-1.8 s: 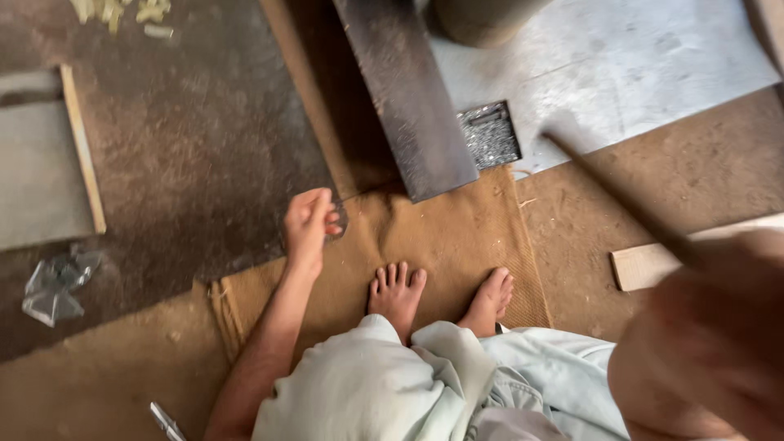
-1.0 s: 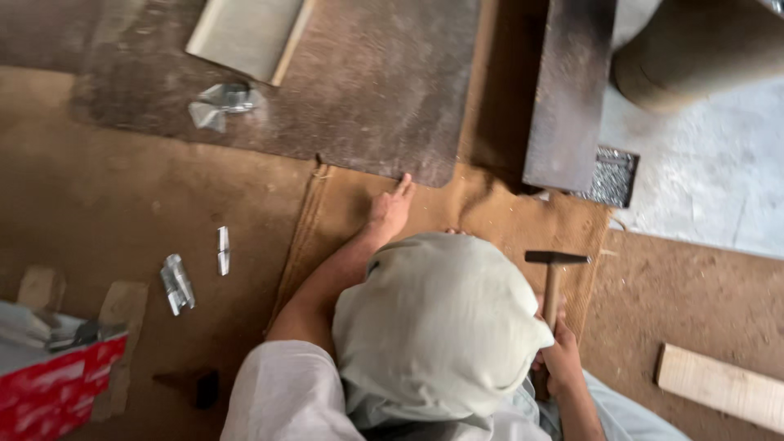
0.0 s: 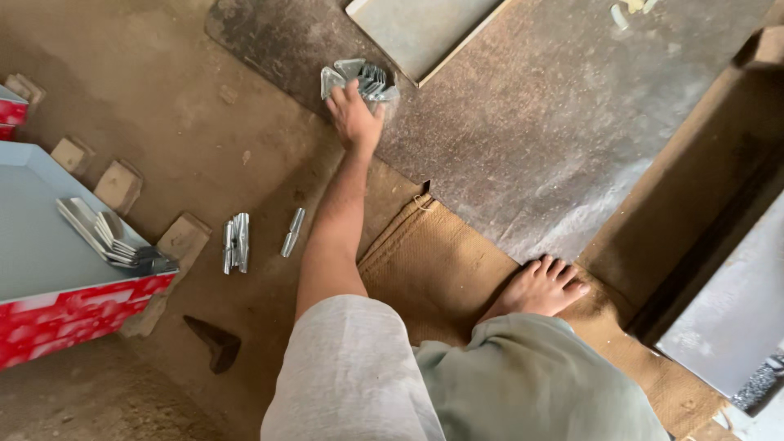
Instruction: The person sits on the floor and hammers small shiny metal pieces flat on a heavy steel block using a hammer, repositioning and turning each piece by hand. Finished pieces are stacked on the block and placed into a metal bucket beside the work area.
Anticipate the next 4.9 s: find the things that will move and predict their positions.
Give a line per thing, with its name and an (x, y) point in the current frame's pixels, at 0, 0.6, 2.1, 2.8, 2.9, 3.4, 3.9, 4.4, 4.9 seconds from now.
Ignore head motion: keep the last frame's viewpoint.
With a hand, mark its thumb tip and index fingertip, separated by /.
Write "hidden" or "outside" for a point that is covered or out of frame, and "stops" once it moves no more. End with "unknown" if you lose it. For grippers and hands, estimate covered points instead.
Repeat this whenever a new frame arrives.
wooden-handled hammer: outside (625, 423) stops
stack of nested shiny metal corner pieces: (372, 81) (380, 81) (773, 340) (766, 292) outside stops
shallow rectangular metal tray: (423, 27) (423, 27) (423, 27) (423, 27) (415, 35) (501, 72) stops
left hand: (389, 98)/(361, 70) (392, 88)/(380, 59) (697, 343)/(727, 281) (453, 95)/(437, 55) (444, 90)/(435, 58) (562, 167)/(571, 145) (754, 300)/outside (754, 269)/(749, 259) (732, 267)/(736, 263)
right hand: (609, 262)/(604, 263) (603, 275)/(601, 256) (748, 341)/(755, 325) (733, 295)/(771, 269) (737, 300)/(774, 282) (620, 416)/(603, 433) (720, 386)/(737, 392) (746, 361)/(746, 353) (760, 412)/(760, 403)

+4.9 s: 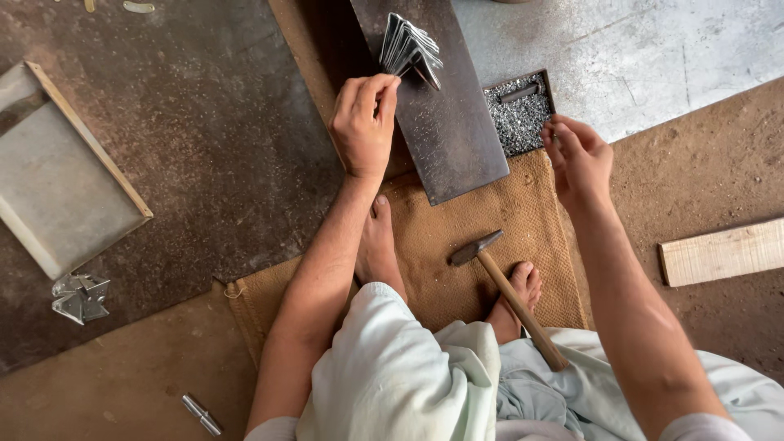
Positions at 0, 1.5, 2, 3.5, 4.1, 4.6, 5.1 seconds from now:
wooden-handled hammer: (508, 294) (511, 265) (520, 232) (501, 278) (501, 272) (508, 236) (543, 217)
shiny triangular metal corner piece: hidden (436, 153) (444, 162) (400, 162) (433, 159) stops
left hand: (393, 83)/(387, 81) (429, 141)/(428, 132) (439, 156)/(442, 144) (394, 158)/(396, 145) (427, 154)/(425, 146) (432, 158)/(433, 146) (433, 154)/(434, 145)
right hand: (560, 125)/(555, 117) (529, 303)/(521, 316) (523, 276)/(521, 287) (459, 193)/(469, 188) (498, 288)/(508, 275) (500, 258)/(512, 268) (521, 273)/(534, 273)

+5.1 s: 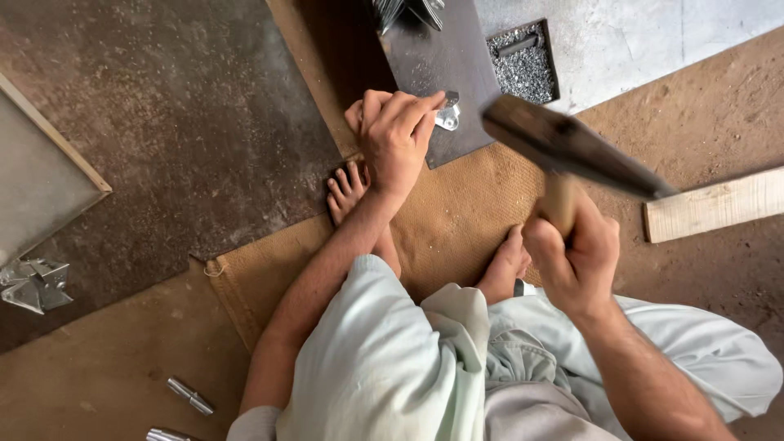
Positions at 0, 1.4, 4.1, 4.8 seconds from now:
wooden-handled hammer: (562, 172) (492, 240) hidden hidden
shiny triangular metal corner piece: (446, 111) (262, 137) hidden hidden
left hand: (438, 108)/(440, 97) (396, 37)/(386, 34) unknown
right hand: (537, 232)/(547, 232) (478, 166)/(474, 156) (448, 125)/(460, 121) (440, 122)/(453, 117)

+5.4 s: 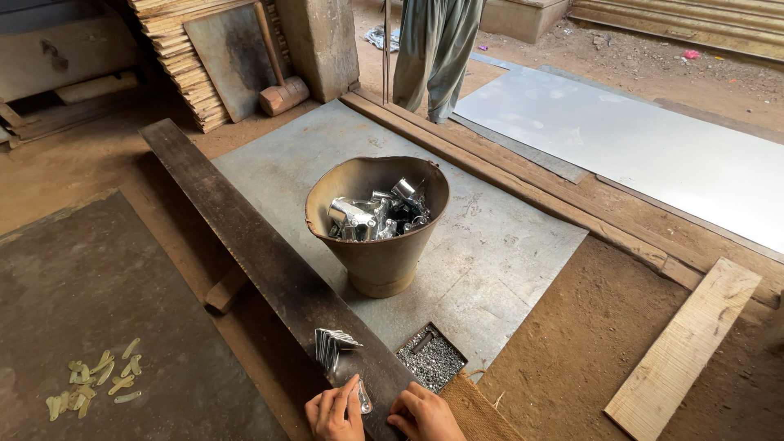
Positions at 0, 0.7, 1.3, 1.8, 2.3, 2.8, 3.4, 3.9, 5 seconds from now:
shiny triangular metal corner piece: (361, 396) (377, 385) (377, 383) (380, 387) stops
left hand: (358, 390)/(356, 376) (371, 379)/(370, 366) (370, 379)/(369, 364) (374, 380)/(372, 369) (375, 382)/(373, 369) (375, 381)/(372, 367) (374, 382)/(370, 369) (373, 383)/(372, 370) (375, 377)/(378, 377)
right hand: (390, 421)/(399, 413) (391, 420)/(400, 412) (391, 421)/(400, 414) (391, 421)/(400, 413) (391, 421)/(399, 413) (391, 420)/(399, 411) (390, 423)/(399, 412) outside outside

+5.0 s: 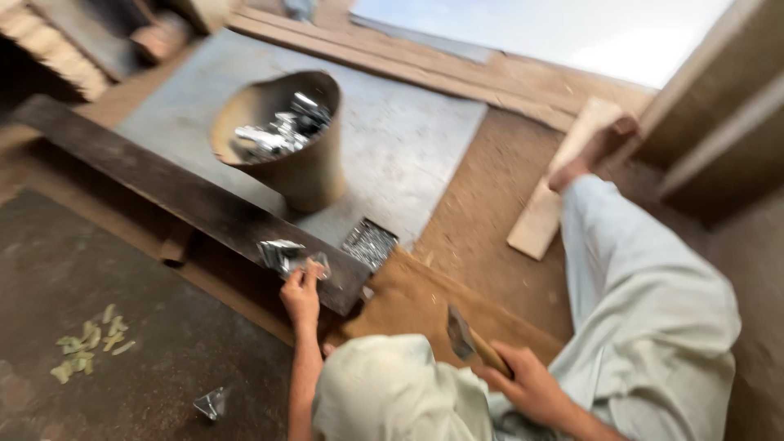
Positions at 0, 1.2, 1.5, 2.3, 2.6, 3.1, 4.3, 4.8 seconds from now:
wooden-handled hammer: (479, 349) (441, 330) (449, 335) (433, 324) (424, 301) (404, 287) (384, 293) (387, 288)
shiny triangular metal corner piece: (317, 266) (323, 274) (322, 276) (321, 278) (324, 279) (330, 281) stops
left hand: (313, 259)/(317, 260) (316, 273)/(310, 265) (316, 275)/(311, 265) (316, 275)/(312, 266) (319, 277)/(313, 269) (326, 276)/(322, 271) stops
right hand: (482, 372)/(492, 375) (478, 221)/(502, 203) (571, 181)/(571, 126) (539, 97)/(574, 118) (427, 323)/(435, 325) (413, 317)/(429, 321) (399, 305)/(416, 305) (397, 299)/(413, 295)

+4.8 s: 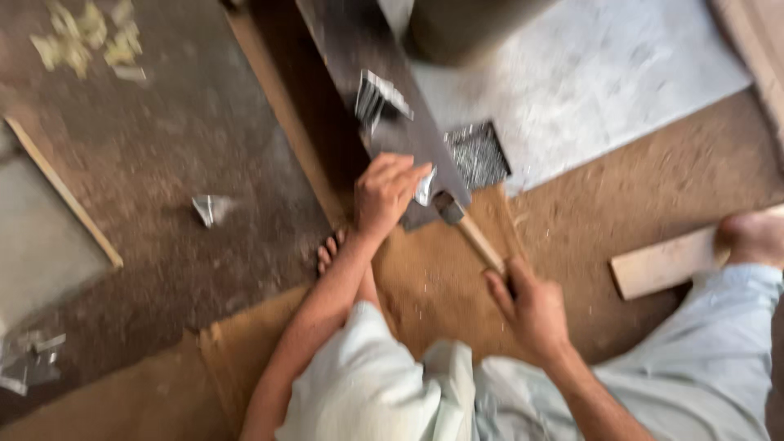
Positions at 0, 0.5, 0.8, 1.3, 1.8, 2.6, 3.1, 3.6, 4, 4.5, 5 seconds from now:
wooden-handled hammer: (474, 236) (455, 227) (479, 320) (482, 290) (475, 312) (483, 302) (477, 244) (477, 243) (489, 230) (471, 289) (465, 303)
shiny triangular metal corner piece: (424, 186) (425, 183) (386, 186) (365, 253) (351, 223) (423, 182) (421, 187) (422, 191) (424, 188) (410, 192) (342, 235)
left hand: (421, 178)/(428, 166) (420, 178)/(428, 165) (393, 189)/(387, 177) (370, 245)/(360, 242) (353, 221)/(353, 202) (418, 171)/(421, 160) (418, 177)/(424, 166) (418, 182)/(427, 170) (417, 181)/(425, 169) (404, 185)/(414, 173) (337, 228)/(335, 216)
right hand: (485, 268)/(503, 274) (473, 272)/(487, 276) (721, 242)/(778, 257) (777, 197)/outside (426, 205)/(427, 196) (483, 343)/(487, 340) (484, 283)/(492, 301) (480, 265)/(489, 276) (491, 278)/(503, 282) outside outside

